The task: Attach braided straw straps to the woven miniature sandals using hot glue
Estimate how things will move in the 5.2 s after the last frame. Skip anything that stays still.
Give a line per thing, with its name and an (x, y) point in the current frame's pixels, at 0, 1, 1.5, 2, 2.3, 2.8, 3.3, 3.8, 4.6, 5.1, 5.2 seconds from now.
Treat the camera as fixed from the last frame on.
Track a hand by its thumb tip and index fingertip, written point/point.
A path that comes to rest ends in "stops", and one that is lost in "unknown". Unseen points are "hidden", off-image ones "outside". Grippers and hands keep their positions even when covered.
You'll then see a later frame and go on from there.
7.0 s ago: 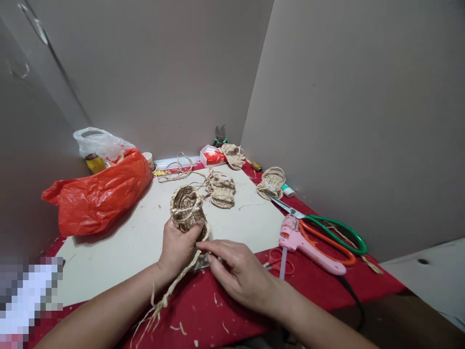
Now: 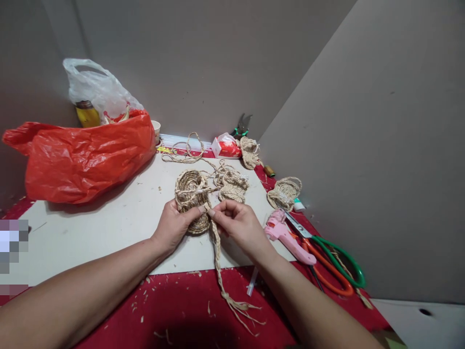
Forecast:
woven miniature straw sandal: (193, 201) (193, 202) (195, 203) (195, 203) (197, 205) (203, 210) (241, 179) (228, 187) (230, 192) (215, 208) (216, 209)
braided straw strap: (217, 260) (233, 261) (237, 264) (234, 259) (241, 264) (267, 277) (289, 238) (286, 230) (290, 233) (258, 234) (251, 233)
left hand: (207, 208)/(204, 204) (210, 209)/(206, 204) (213, 210)/(208, 207) (211, 212)/(206, 207) (214, 214)/(209, 208) (211, 214)/(210, 213) (239, 244)/(222, 230) (217, 225)/(226, 226) (204, 210)/(214, 214) (202, 218)/(210, 219) (203, 222)/(209, 223)
right hand: (207, 209)/(216, 218) (210, 212)/(214, 219) (211, 216)/(214, 220) (211, 218)/(208, 225) (210, 219)/(209, 219) (215, 221)/(219, 229) (244, 189)/(245, 204) (239, 200)/(243, 211) (243, 202)/(238, 209) (235, 197)/(228, 217) (226, 203)/(230, 222)

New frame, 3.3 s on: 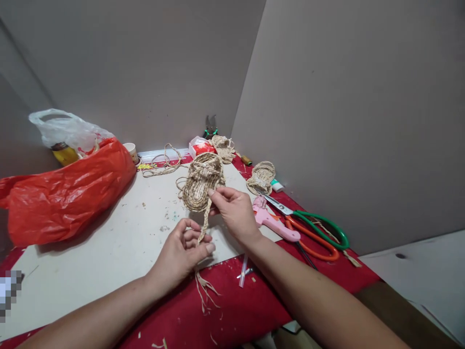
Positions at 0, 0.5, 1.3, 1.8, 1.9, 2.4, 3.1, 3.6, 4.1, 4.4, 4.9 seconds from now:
woven miniature straw sandal: (203, 182) (192, 193) (192, 197) (188, 213) (191, 214) (188, 205) (189, 201) (188, 200) (191, 202) (190, 203) (186, 200)
braided straw strap: (204, 229) (196, 223) (193, 225) (195, 232) (196, 233) (191, 226) (192, 223) (189, 216) (189, 219) (190, 217) (186, 216)
left hand: (211, 242)/(197, 232) (186, 229)/(197, 228) (174, 218)/(184, 220) (180, 226)/(189, 225) (183, 228)/(191, 228) (180, 221)/(177, 225) (184, 229)/(187, 218) (182, 219)/(177, 224) (178, 218)/(178, 218) (183, 219)/(176, 219) (183, 213)/(185, 207)
right hand: (206, 190)/(212, 203) (203, 201)/(210, 210) (202, 203)/(204, 210) (197, 200)/(200, 218) (194, 207)/(204, 223) (196, 214)/(204, 218) (196, 207)/(201, 215) (201, 204)/(203, 211) (204, 204)/(206, 211) (204, 204)/(203, 211) (200, 208)/(198, 210)

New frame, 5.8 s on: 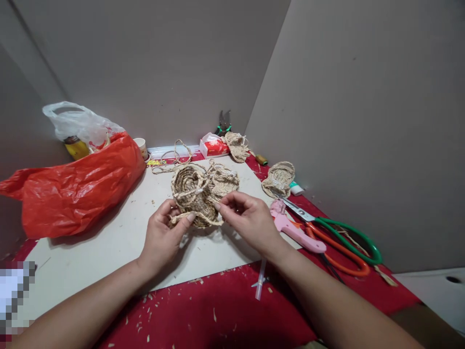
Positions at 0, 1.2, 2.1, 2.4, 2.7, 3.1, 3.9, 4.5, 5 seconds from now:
woven miniature straw sandal: (193, 197) (199, 205) (189, 215) (189, 214) (184, 210) (186, 212) (186, 216) (185, 215) (209, 201)
braided straw strap: (199, 216) (212, 242) (211, 260) (211, 260) (205, 253) (201, 251) (206, 267) (204, 266) (222, 263)
left hand: (193, 215)/(190, 208) (201, 220)/(200, 205) (203, 220)/(201, 214) (203, 217)/(201, 208) (198, 212)/(198, 207) (200, 214)/(198, 211) (201, 220)/(199, 215) (200, 218)/(201, 217) (182, 202)/(182, 206)
right hand: (217, 205)/(220, 210) (214, 211)/(215, 210) (209, 215)/(205, 217) (212, 213)/(209, 212) (211, 224)/(203, 219) (210, 228)/(200, 229) (204, 222)/(209, 223) (208, 217)/(210, 232) (217, 199)/(222, 218)

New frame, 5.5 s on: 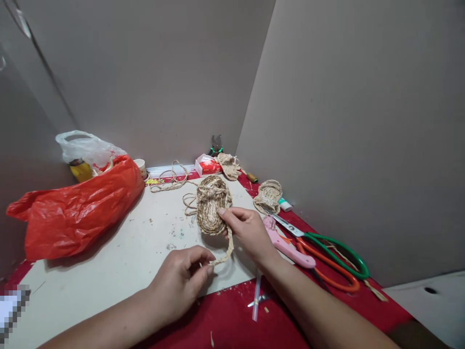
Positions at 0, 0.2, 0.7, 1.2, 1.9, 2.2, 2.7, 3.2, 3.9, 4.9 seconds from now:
woven miniature straw sandal: (212, 207) (211, 209) (208, 219) (206, 222) (202, 220) (202, 219) (190, 216) (194, 234) stops
braided straw strap: (225, 258) (213, 243) (208, 235) (206, 234) (199, 237) (199, 239) (184, 234) (188, 242) (187, 239) (190, 242)
left hand: (210, 267)/(216, 268) (190, 245)/(202, 240) (182, 236)/(193, 232) (184, 238)/(194, 232) (188, 229)/(188, 227) (190, 232)/(187, 225) (177, 220)/(175, 216) (183, 234)/(185, 229) (175, 231)/(181, 231) (175, 234)/(183, 239)
right hand: (218, 210)/(225, 230) (218, 212)/(229, 231) (215, 218)/(220, 231) (213, 221)/(217, 233) (210, 225)/(213, 240) (210, 227)/(214, 244) (208, 237)/(204, 226) (198, 250)/(198, 256) (199, 247)/(200, 254) (201, 253)/(198, 256)

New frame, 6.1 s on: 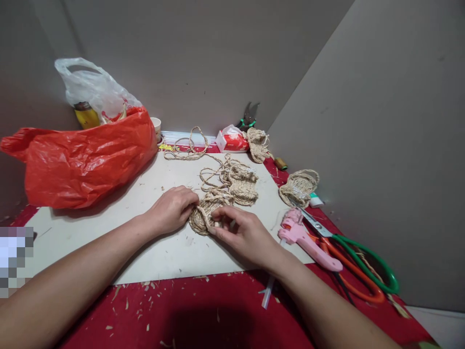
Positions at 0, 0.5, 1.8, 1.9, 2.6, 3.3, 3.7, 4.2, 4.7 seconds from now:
woven miniature straw sandal: (208, 213) (209, 214) (212, 212) (212, 212) (215, 212) (211, 218) (207, 205) (206, 203) (209, 200)
braided straw strap: (205, 217) (205, 213) (218, 203) (219, 203) (221, 199) (231, 195) (250, 194) (244, 198) (267, 211)
left hand: (189, 207)/(198, 211) (188, 204)/(196, 202) (208, 230)/(204, 237) (209, 231)/(205, 237) (214, 224)/(208, 211) (223, 232)/(222, 216) (221, 221)/(219, 208) (221, 219)/(218, 209) (223, 219)/(216, 214)
right hand: (212, 228)/(212, 220) (216, 227)/(213, 230) (218, 223)/(223, 228) (219, 220)/(224, 225) (221, 218)/(226, 222) (233, 208)/(234, 211) (251, 206)/(252, 207) (221, 217)/(229, 215) (218, 219)/(224, 221)

